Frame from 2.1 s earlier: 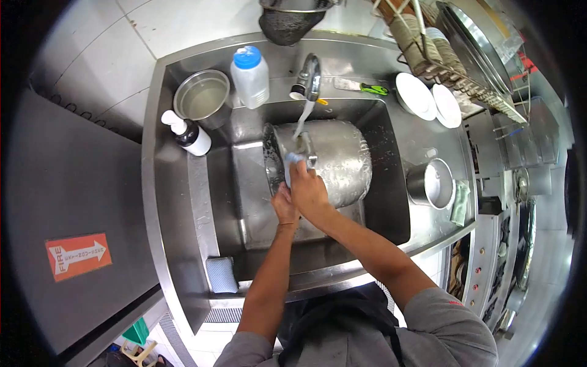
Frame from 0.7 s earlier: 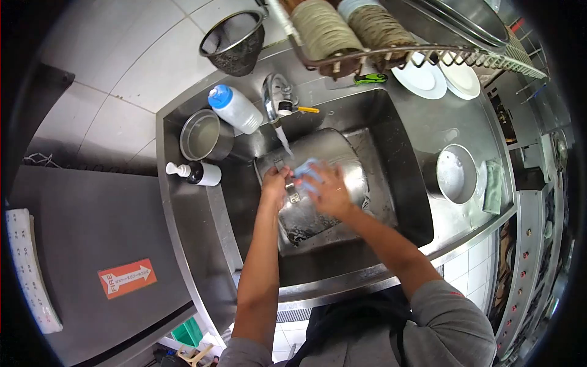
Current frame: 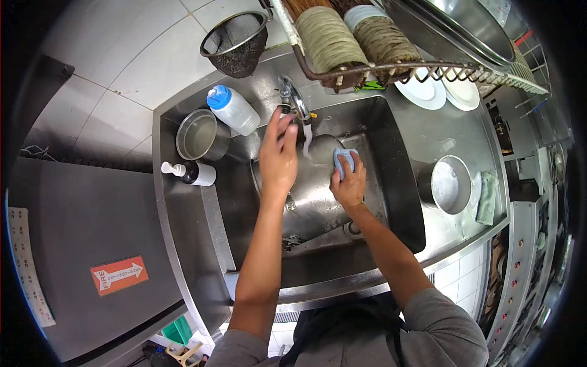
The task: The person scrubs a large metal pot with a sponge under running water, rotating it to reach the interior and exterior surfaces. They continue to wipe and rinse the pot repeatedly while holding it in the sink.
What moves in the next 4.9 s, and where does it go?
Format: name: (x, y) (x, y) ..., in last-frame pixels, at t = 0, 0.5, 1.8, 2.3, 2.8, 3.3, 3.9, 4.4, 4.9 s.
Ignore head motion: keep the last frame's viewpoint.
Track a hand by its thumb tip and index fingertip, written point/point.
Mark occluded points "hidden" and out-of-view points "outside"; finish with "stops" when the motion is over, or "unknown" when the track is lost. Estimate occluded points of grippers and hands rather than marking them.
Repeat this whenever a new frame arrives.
large metal pot: (308, 188) (306, 190) (301, 176) (309, 177) (308, 177) (321, 172) (327, 175) (320, 171) (316, 174)
light blue sponge: (344, 161) (329, 145) (280, 164) (274, 195) (261, 175) (279, 148) (276, 151) (280, 173) (280, 173)
curved chrome faucet spout: (293, 94) (290, 80) stops
left hand: (296, 125)/(278, 112) (282, 171)/(271, 172) (292, 201)/(295, 201) (303, 209)/(305, 210) (295, 215)/(305, 224) (317, 213)/(323, 221) (322, 221)/(331, 231) (315, 211)/(325, 217) (317, 211)/(323, 219)
right hand: (338, 172)/(341, 156) (324, 153)/(326, 140) (287, 176)/(278, 165) (277, 200)/(268, 191) (260, 184)/(257, 169) (279, 156)/(282, 142) (285, 154)/(278, 141) (286, 178)/(280, 164) (288, 179)/(274, 166)

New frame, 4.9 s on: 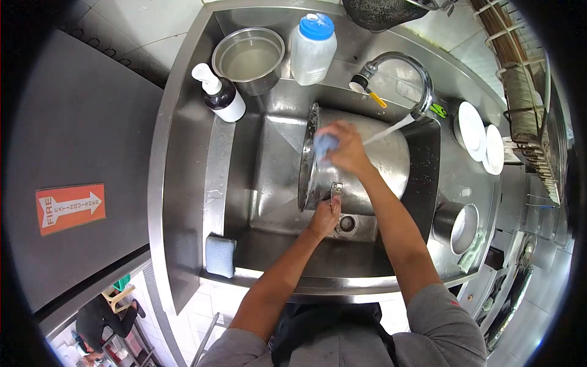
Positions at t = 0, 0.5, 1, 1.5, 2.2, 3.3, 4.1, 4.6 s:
large metal pot: (354, 161) (354, 164) (352, 166) (353, 166) (352, 172) (355, 173) (366, 169) (360, 168)
light blue sponge: (325, 145) (322, 103) (317, 107) (359, 175) (390, 121) (316, 126) (321, 119) (414, 159)
left hand: (341, 201)/(340, 210) (338, 202)/(338, 215) (337, 221)/(332, 229) (339, 216)/(331, 232) (336, 219)/(330, 234) (310, 177)/(309, 185) (313, 188)/(314, 199) (315, 192)/(314, 194)
right hand: (330, 155)/(323, 135) (324, 116)/(329, 107) (315, 109)/(321, 106) (357, 193)/(365, 173) (390, 126)/(397, 123) (315, 135)/(323, 122) (324, 127)/(328, 117) (410, 165)/(421, 161)

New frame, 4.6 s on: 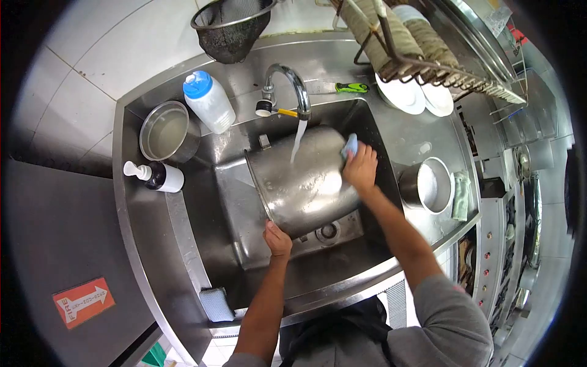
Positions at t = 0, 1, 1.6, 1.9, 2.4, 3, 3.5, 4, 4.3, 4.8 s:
light blue sponge: (350, 147) (349, 141) (267, 191) (261, 166) (310, 162) (330, 142) (283, 139) (253, 148) (256, 157) (265, 187)
left hand: (271, 220)/(275, 221) (266, 191)/(267, 202) (259, 195)/(267, 201) (259, 191)/(266, 194) (275, 202)/(273, 208) (273, 179)/(273, 188) (276, 190)/(277, 199) (273, 191)/(275, 201) (273, 192)/(274, 200) (275, 196)/(274, 199)
right hand: (349, 154)/(359, 145) (346, 146)/(355, 138) (270, 205)/(269, 184) (267, 175)/(264, 161) (312, 169)/(315, 153) (330, 150)/(337, 137) (283, 145)/(288, 135) (252, 149)/(253, 133) (261, 166)/(261, 154) (274, 198)/(271, 181)

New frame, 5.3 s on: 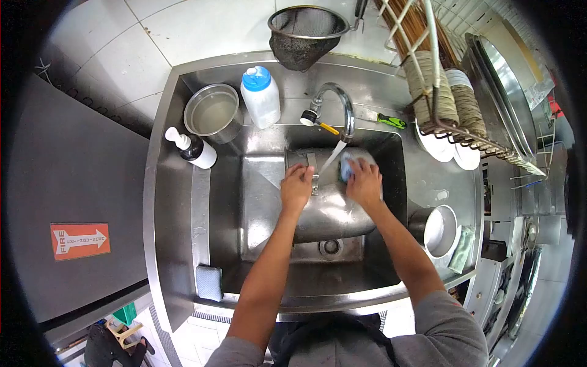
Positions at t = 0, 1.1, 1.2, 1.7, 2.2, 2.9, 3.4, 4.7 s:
large metal pot: (331, 195) (342, 200) (340, 202) (335, 193) (314, 193) (315, 197) (321, 196) (316, 192)
light blue sponge: (347, 167) (336, 200) (350, 191) (366, 198) (341, 170) (326, 156) (285, 158) (335, 183)
left hand: (310, 170)/(301, 162) (329, 182)/(316, 182) (330, 189)/(317, 190) (325, 202)/(315, 200) (307, 209)/(297, 205) (294, 202)/(285, 195) (280, 207)/(279, 201) (278, 214)/(275, 210)
right hand: (347, 184)/(343, 163) (341, 208)/(334, 196) (354, 203)/(351, 188) (357, 215)/(367, 193) (337, 179)/(345, 161) (321, 163)/(333, 151) (281, 169)/(292, 152) (332, 196)/(341, 176)

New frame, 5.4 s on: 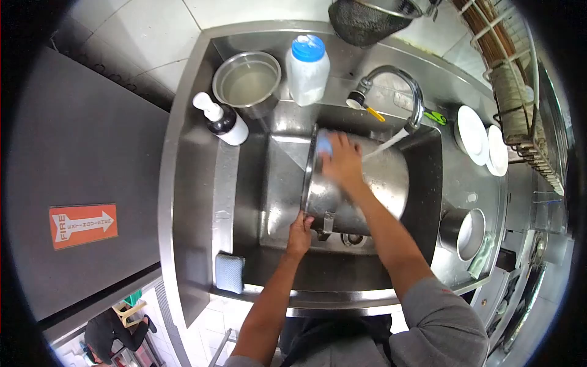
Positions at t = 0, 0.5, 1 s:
large metal pot: (354, 183) (363, 186) (367, 188)
light blue sponge: (325, 144) (341, 154) (415, 185)
left hand: (311, 216)/(307, 210) (326, 232)/(322, 225) (333, 177)/(327, 181)
right hand: (321, 155)/(327, 136) (337, 171)/(341, 151) (402, 195)/(420, 181)

